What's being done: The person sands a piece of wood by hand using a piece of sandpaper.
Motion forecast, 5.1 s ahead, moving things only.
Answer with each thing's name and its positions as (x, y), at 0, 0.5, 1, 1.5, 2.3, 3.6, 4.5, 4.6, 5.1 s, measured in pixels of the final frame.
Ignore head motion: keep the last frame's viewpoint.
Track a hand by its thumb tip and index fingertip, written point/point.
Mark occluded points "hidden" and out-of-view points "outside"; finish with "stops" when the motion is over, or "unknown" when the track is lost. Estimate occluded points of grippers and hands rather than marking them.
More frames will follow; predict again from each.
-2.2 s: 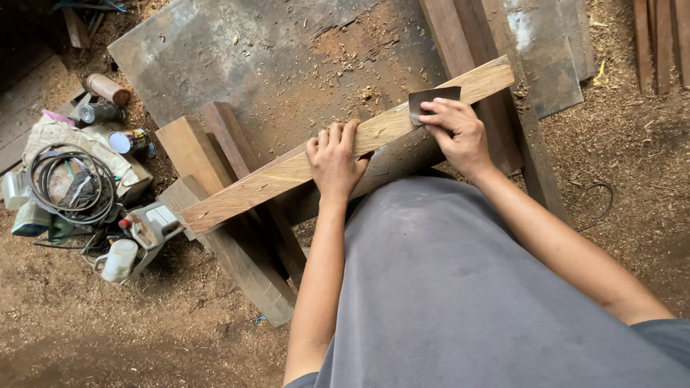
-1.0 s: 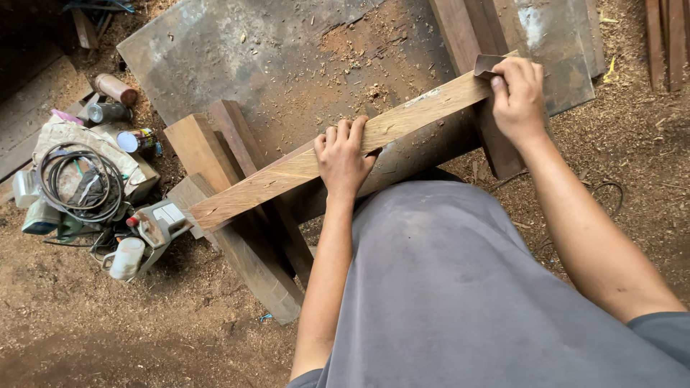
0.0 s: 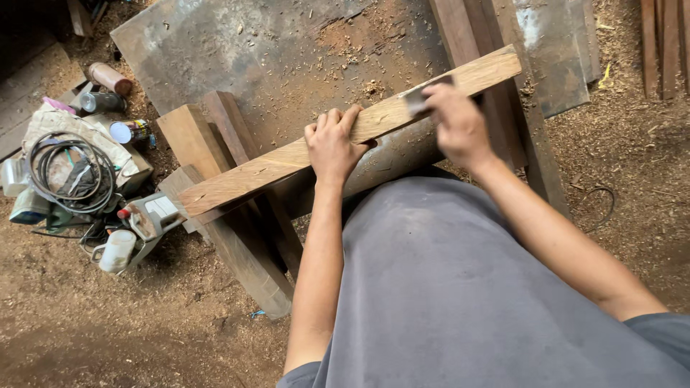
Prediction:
dark sandpaper piece: (427, 96) (411, 108) (414, 107) (383, 113) (356, 134) (340, 139) (330, 138) (314, 146) (300, 145)
long light wooden plank: (353, 130) (353, 132) (350, 133) (345, 138) (344, 131) (349, 131) (334, 133) (335, 135) (327, 139)
left hand: (368, 146)/(356, 107) (370, 146)/(356, 109) (369, 148)/(359, 108) (346, 169)/(305, 122) (336, 156)/(307, 119) (306, 175)/(283, 136) (295, 169)/(276, 140) (296, 171)/(276, 141) (304, 185)/(266, 125)
right hand: (450, 110)/(438, 102) (431, 124)/(423, 114) (427, 122)/(417, 115) (397, 122)/(388, 114) (368, 156)/(344, 119) (345, 159)/(335, 127) (333, 158)/(327, 122) (321, 163)/(316, 130) (309, 154)/(308, 148)

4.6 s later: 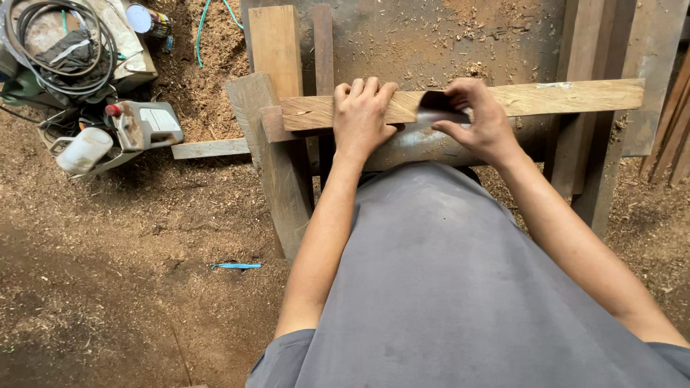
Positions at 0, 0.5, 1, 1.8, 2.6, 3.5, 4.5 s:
dark sandpaper piece: (438, 107) (423, 100) (391, 101) (536, 90) (547, 86) (544, 85) (525, 81)
long light wooden plank: (460, 105) (463, 105) (461, 97) (468, 98) (486, 90) stops
left hand: (389, 128)/(392, 87) (397, 145)/(404, 64) (366, 110)/(378, 78) (453, 125)/(448, 66) (462, 114)/(464, 70) (463, 113)/(469, 70) (466, 114)/(463, 62)
right hand: (435, 127)/(450, 92) (428, 114)/(430, 107) (404, 120)/(405, 114) (541, 100)/(541, 94) (544, 100)/(541, 95) (547, 102)/(548, 94) (527, 101)/(530, 95)

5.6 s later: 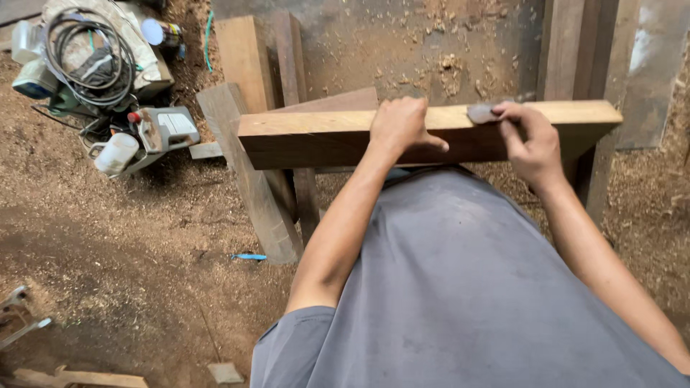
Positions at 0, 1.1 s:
dark sandpaper piece: (484, 113) (543, 115)
long light wooden plank: (429, 131) (415, 137)
left hand: (445, 153)/(415, 115) (417, 115)/(407, 113)
right hand: (506, 120)/(504, 111) (532, 129)/(531, 119)

